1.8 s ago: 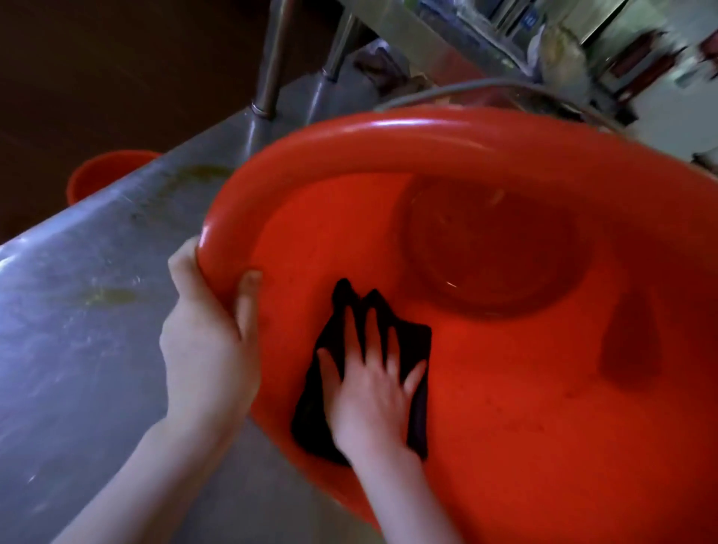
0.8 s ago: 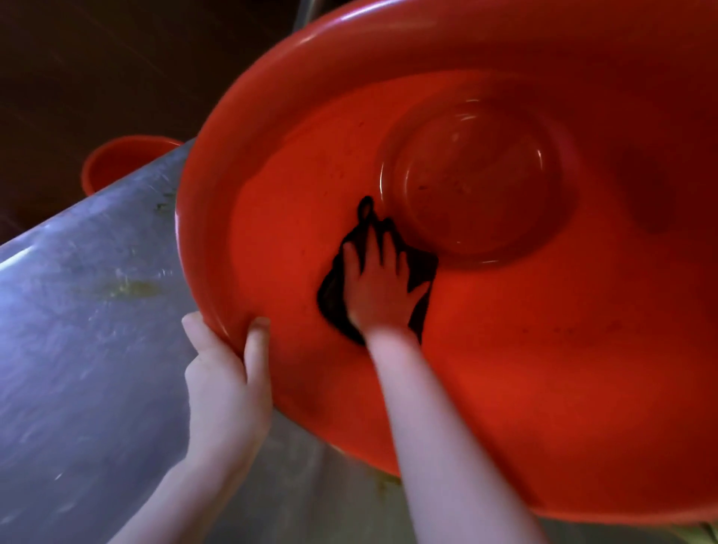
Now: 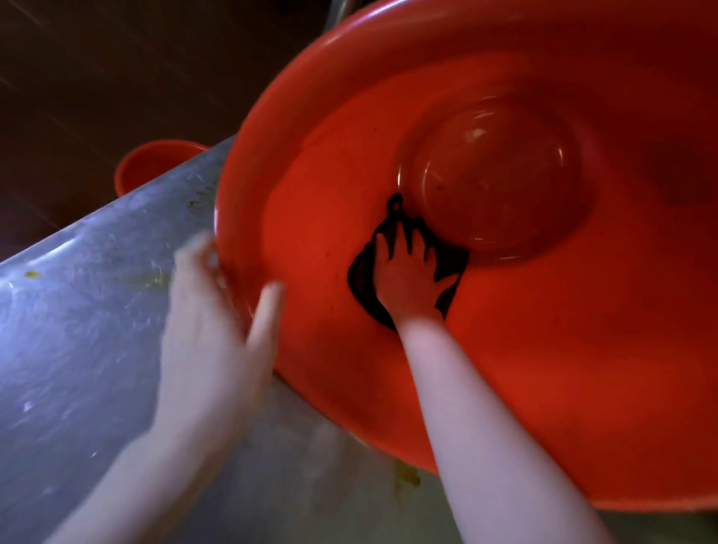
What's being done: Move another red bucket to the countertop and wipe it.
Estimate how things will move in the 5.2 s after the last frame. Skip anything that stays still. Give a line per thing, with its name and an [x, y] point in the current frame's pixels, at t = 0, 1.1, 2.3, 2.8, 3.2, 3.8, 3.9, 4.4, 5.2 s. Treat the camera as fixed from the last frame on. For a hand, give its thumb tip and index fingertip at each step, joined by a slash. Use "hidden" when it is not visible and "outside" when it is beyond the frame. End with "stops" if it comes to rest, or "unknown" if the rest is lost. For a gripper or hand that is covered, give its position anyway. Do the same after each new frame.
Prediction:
red plastic bucket: [488, 252] [473, 247] [457, 213] [454, 206] [457, 201] [476, 245] [498, 276] [488, 252] [495, 232]
black cloth: [406, 269] [376, 292] [377, 336] [368, 289] [382, 244] [431, 287] [405, 317] [415, 275] [404, 286]
left hand: [283, 277]/[236, 244] [272, 308]/[241, 319] [276, 318]/[221, 298] [276, 314]/[230, 295] [266, 316]/[230, 292] [248, 291]/[256, 231] [283, 326]/[286, 275] [299, 339]/[301, 300] [287, 212]/[282, 166]
right hand: [382, 237]/[399, 220] [346, 264]/[370, 231] [321, 316]/[330, 269] [325, 264]/[346, 224] [350, 214]/[368, 196] [387, 263]/[405, 239] [364, 287]/[385, 253] [387, 248]/[404, 227] [366, 261]/[379, 231]

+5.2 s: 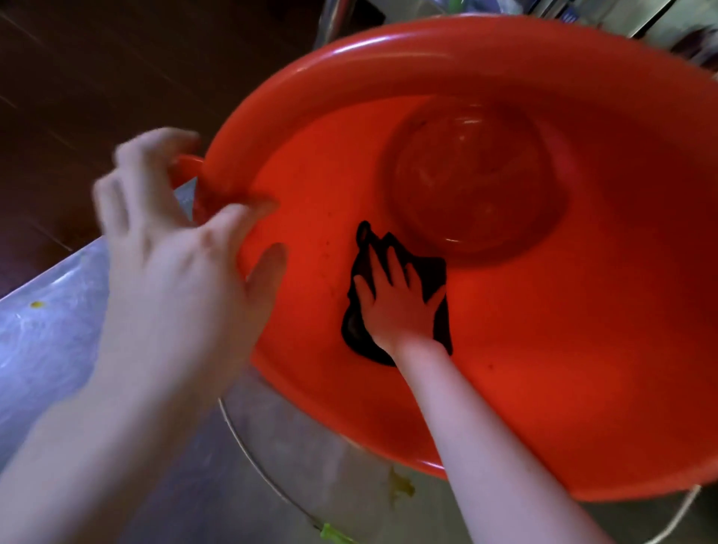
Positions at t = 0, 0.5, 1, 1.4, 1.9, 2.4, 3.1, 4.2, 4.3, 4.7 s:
red plastic bucket: [471, 258] [467, 261] [504, 172] [573, 234] [572, 197] [591, 164] [596, 138] [596, 136] [585, 139] [585, 141]
black cloth: [396, 299] [378, 287] [321, 277] [361, 288] [366, 270] [510, 155] [394, 176] [397, 175] [388, 203] [424, 154]
left hand: [274, 245]/[268, 200] [238, 274]/[268, 213] [258, 199]/[278, 106] [316, 132]/[368, 43] [348, 96]/outside outside outside outside outside outside
right hand: [358, 276]/[370, 245] [339, 265]/[356, 230] [278, 228]/[298, 174] [335, 235]/[349, 199] [352, 239]/[355, 223] [542, 104]/[531, 105] [350, 194]/[348, 149] [350, 189]/[344, 155] [342, 222]/[329, 194] [381, 164]/[389, 118]

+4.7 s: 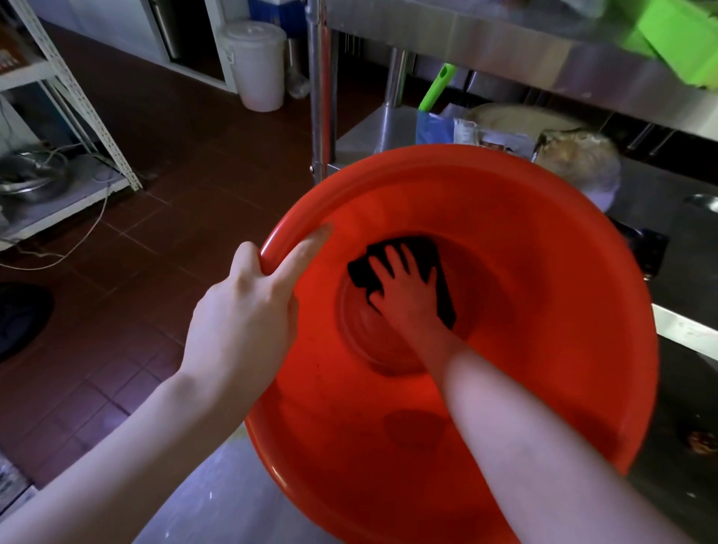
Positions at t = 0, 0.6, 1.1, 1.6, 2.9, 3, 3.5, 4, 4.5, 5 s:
red plastic bucket: [443, 339] [445, 349] [451, 357] [462, 366] [463, 376] [461, 369] [462, 350] [461, 341] [452, 347] [462, 338]
black cloth: [406, 278] [424, 359] [346, 352] [463, 353] [492, 313] [494, 310] [485, 279] [449, 253] [482, 298] [436, 253]
left hand: [283, 290]/[315, 226] [290, 297]/[325, 229] [291, 311]/[328, 241] [306, 313]/[344, 242] [313, 321]/[355, 253] [310, 320]/[350, 251] [309, 316]/[349, 246] [305, 314]/[343, 245] [300, 310]/[336, 238] [305, 311]/[341, 237]
right hand: [372, 295]/[373, 257] [407, 364]/[409, 344] [338, 347]/[335, 312] [428, 379]/[431, 370] unknown

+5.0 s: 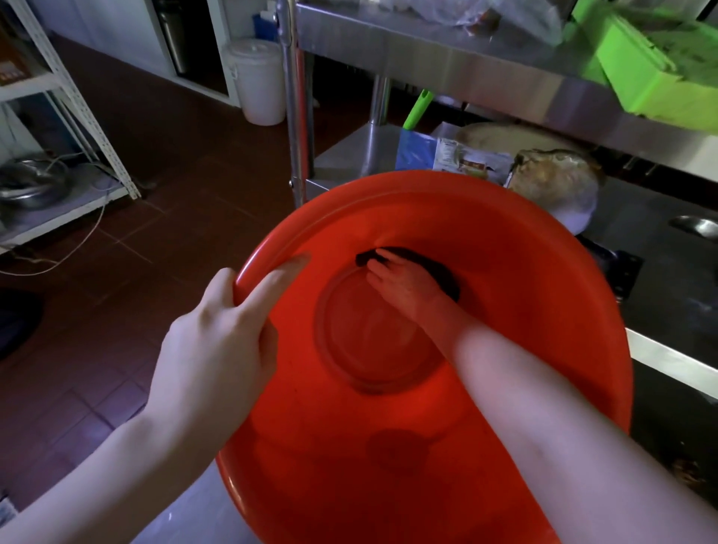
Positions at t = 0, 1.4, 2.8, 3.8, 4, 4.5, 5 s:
red plastic bucket: [417, 359] [418, 383] [343, 370] [184, 378] [155, 407] [190, 465] [193, 460]
black cloth: [413, 269] [459, 294] outside outside [388, 497] [172, 400] [281, 408]
left hand: [259, 328]/[296, 254] [258, 339]/[291, 266] [231, 383]/[224, 288] [242, 378]/[211, 319] [136, 290]/[125, 267] [92, 295]/[112, 344] [88, 299]/[136, 318]
right hand: [389, 285]/[392, 295] [426, 311]/[423, 291] [627, 494]/[609, 440] [466, 514]/[506, 456] [418, 452]/[435, 429] [101, 364]/[160, 300] [226, 341]/[284, 313]

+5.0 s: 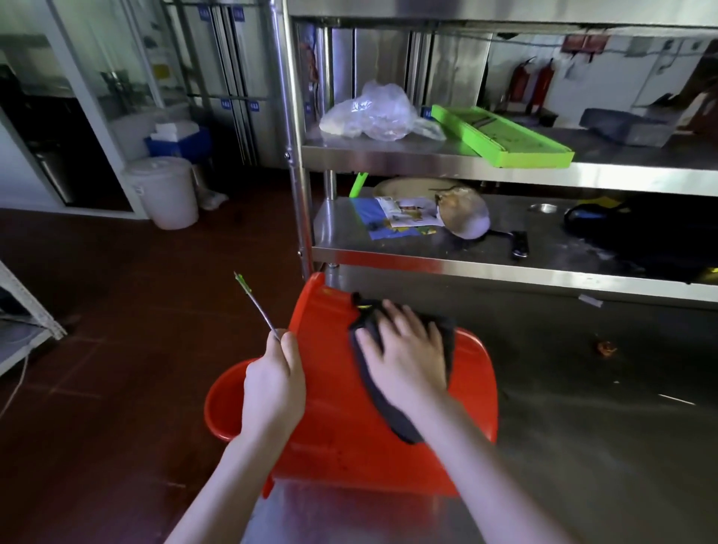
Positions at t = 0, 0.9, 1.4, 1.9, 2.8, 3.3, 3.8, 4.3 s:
red plastic bucket: [376, 398] [372, 423] [397, 443] [413, 415] [408, 396] [407, 395] [411, 407] [413, 397]
black cloth: [401, 361] [343, 388] [469, 390] [477, 391] [481, 383] [433, 376] [376, 383] [483, 377]
left hand: [283, 331]/[299, 341] [267, 323]/[242, 301] [311, 353]/[312, 308] [321, 406]/[323, 361] [322, 367]/[322, 315] [314, 382]/[310, 332] [316, 391]/[273, 330] [341, 367]/[337, 318]
right hand: [360, 332]/[371, 315] [299, 386]/[305, 346] [450, 339]/[455, 336] [462, 345]/[467, 336] [462, 348]/[473, 335] [402, 353]/[408, 331] [332, 373]/[338, 340] [473, 336]/[481, 327]

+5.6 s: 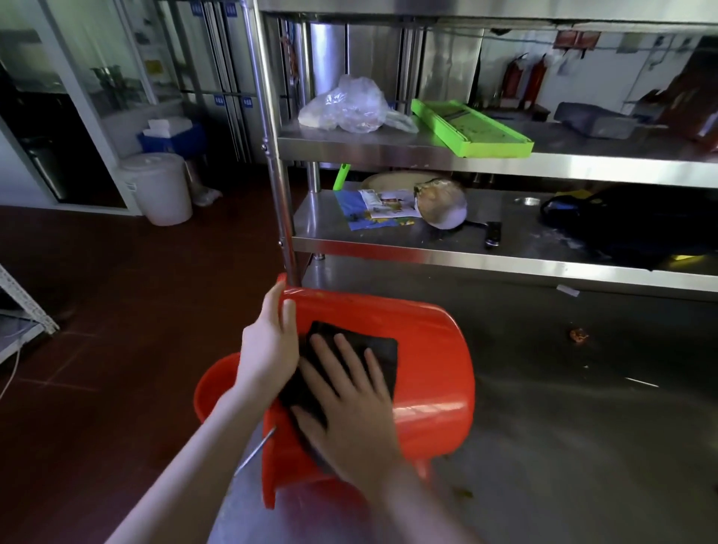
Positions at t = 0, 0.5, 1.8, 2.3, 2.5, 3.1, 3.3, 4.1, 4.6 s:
red plastic bucket: [365, 387] [371, 391] [376, 402] [370, 403] [375, 404] [377, 407] [372, 400] [373, 408] [373, 429]
black cloth: [339, 387] [337, 364] [453, 364] [425, 375] [433, 355] [383, 393] [445, 366] [400, 349] [337, 406]
left hand: [289, 293]/[285, 270] [284, 345]/[292, 313] [290, 358]/[293, 320] [280, 377]/[282, 334] [280, 409]/[290, 366] [296, 307]/[295, 287] [292, 356]/[295, 319] [280, 384]/[284, 341] [305, 288]/[282, 271]
right hand: [299, 405]/[300, 356] [296, 345]/[302, 320] [444, 321]/[453, 319] [396, 339]/[405, 326] [405, 311]/[416, 321] [349, 384]/[353, 345] [432, 324]/[444, 319] [367, 310]/[379, 316] [293, 399]/[294, 355]

